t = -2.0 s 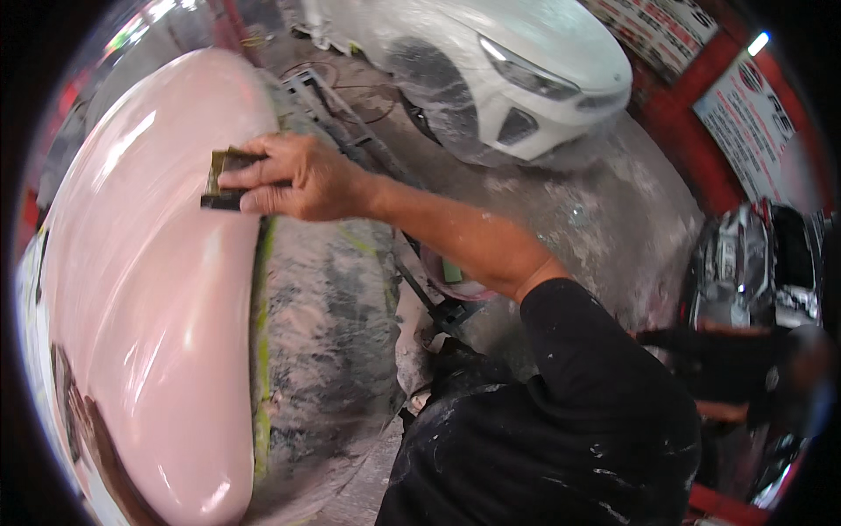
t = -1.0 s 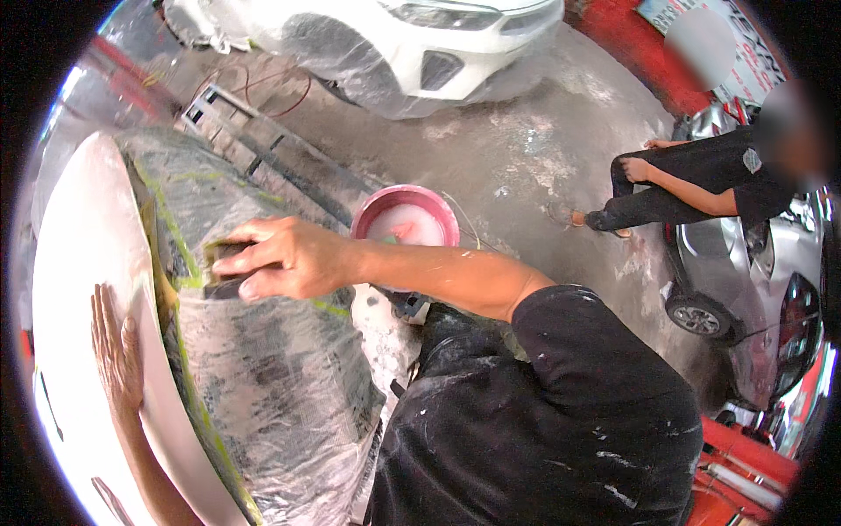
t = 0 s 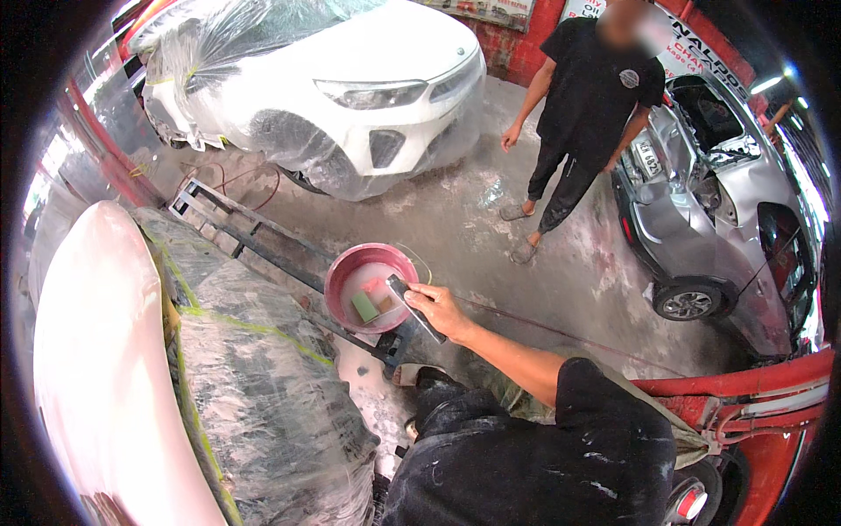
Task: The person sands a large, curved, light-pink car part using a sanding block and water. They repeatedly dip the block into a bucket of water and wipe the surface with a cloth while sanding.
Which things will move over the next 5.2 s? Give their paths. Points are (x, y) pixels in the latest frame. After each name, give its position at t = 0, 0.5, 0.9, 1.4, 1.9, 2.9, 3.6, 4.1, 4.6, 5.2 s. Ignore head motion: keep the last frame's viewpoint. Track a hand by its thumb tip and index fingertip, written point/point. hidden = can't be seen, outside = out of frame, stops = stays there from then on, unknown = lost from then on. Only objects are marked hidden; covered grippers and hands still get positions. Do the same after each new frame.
black sanding block wrapped in sandpaper: (415, 308) (407, 294) (383, 304) (345, 307) (298, 330) (90, 437) (100, 464) (102, 347) (100, 393) (104, 491)
right hand: (405, 298)/(399, 289) (403, 276)/(397, 282) (375, 284)/(373, 295) (344, 313)/(348, 300) (374, 320)/(373, 317) (101, 439)/(89, 441) (110, 469)/(99, 471) (113, 357)/(96, 364) (114, 393)/(97, 401) (112, 495)/(104, 502)

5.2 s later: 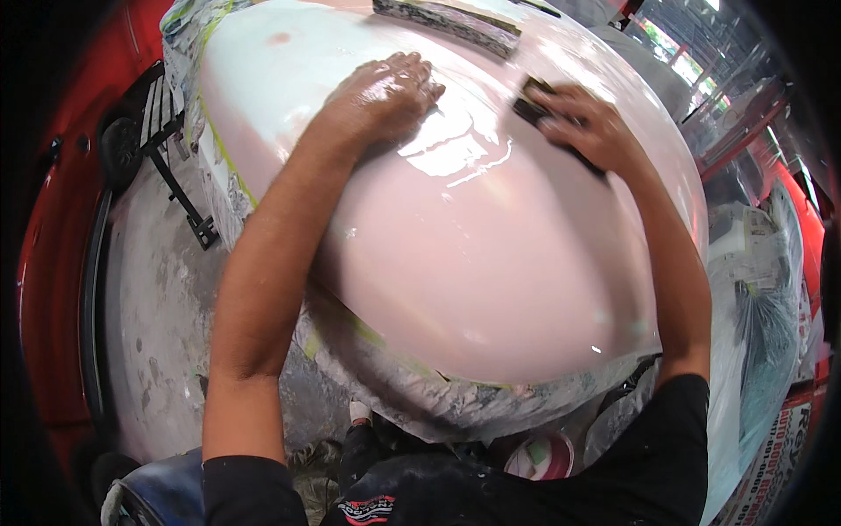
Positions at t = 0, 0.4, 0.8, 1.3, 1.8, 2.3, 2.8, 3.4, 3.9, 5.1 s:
black sanding block wrapped in sandpaper: (552, 118) (523, 85) (529, 85) (558, 113) (685, 315) (682, 360) (663, 387) (679, 302) (643, 220) (628, 204)
left hand: (424, 102)/(430, 80) (441, 98)/(440, 80) (455, 104)/(448, 78) (445, 115)/(450, 94) (493, 97)/(478, 55) (655, 282)/(656, 221) (647, 362)/(669, 313) (532, 141)/(514, 104) (525, 143)/(513, 107) (506, 138)/(500, 115)
right hand: (545, 129)/(535, 96) (514, 83)/(505, 59) (519, 80)/(515, 60) (551, 113)/(545, 87) (677, 327)/(690, 298) (678, 371)/(691, 346) (660, 395)/(673, 376) (667, 330)/(679, 299) (634, 250)/(635, 218) (620, 221)/(615, 191)

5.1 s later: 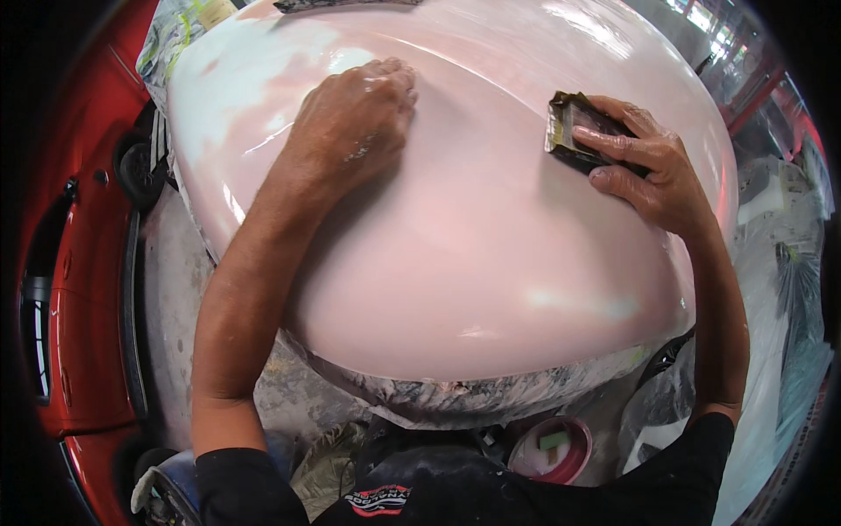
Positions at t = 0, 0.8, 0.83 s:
black sanding block wrapped in sandpaper: (591, 137) (549, 105) (581, 137)
left hand: (409, 92)/(406, 70) (392, 93)/(398, 71) (392, 93)/(398, 72)
right hand: (585, 162)/(568, 123) (558, 144)/(539, 102) (579, 165)/(561, 120)

